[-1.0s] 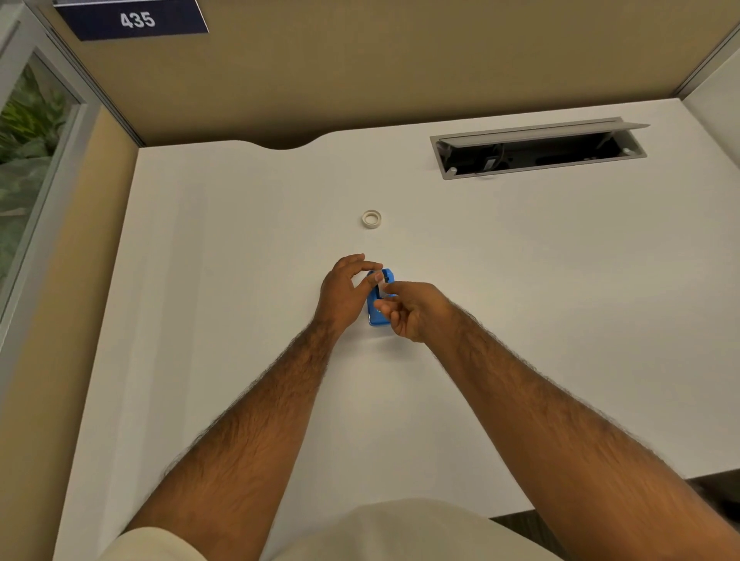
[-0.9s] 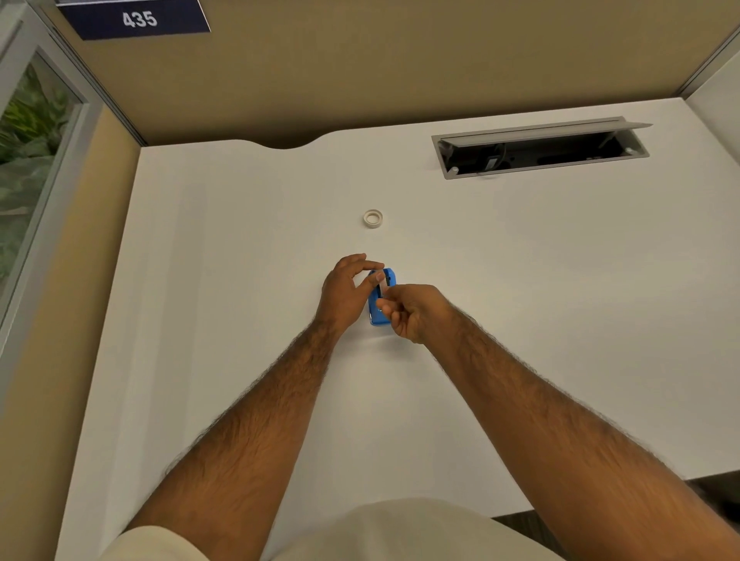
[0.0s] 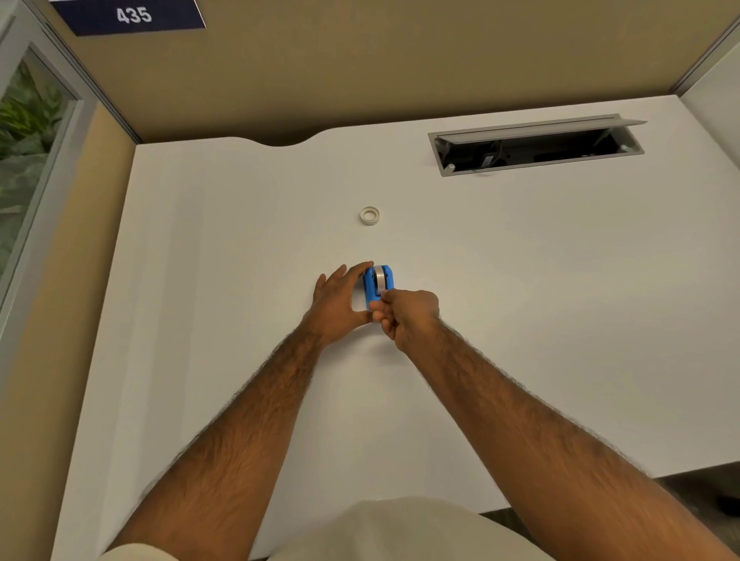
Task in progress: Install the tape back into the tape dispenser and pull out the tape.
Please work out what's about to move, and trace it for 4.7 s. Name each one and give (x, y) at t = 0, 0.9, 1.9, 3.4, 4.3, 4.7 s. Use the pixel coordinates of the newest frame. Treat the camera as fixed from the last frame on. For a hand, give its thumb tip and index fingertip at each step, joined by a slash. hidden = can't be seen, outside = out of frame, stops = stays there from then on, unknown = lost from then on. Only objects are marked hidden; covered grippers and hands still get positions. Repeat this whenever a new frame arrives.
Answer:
left hand: (380, 312)/(368, 264) (377, 312)/(367, 265) (380, 313)/(367, 265) (355, 314)/(354, 270) (362, 285)/(372, 263) (377, 287)/(368, 262)
right hand: (387, 299)/(384, 301) (385, 310)/(378, 314) (386, 314)/(379, 316) (394, 327)/(390, 328) (386, 302)/(384, 298) (390, 305)/(388, 311)

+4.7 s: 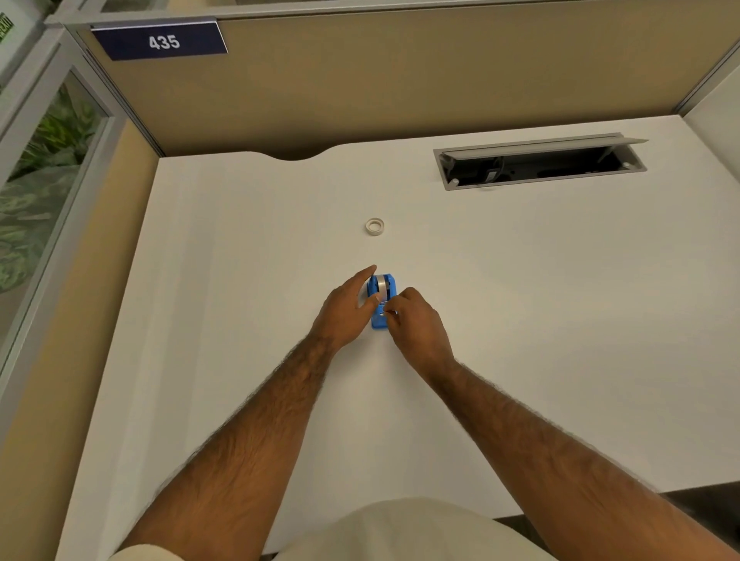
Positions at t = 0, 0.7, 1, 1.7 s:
left hand: (378, 294)/(371, 270) (388, 307)/(367, 274) stops
right hand: (390, 312)/(388, 317) (391, 332)/(390, 322) stops

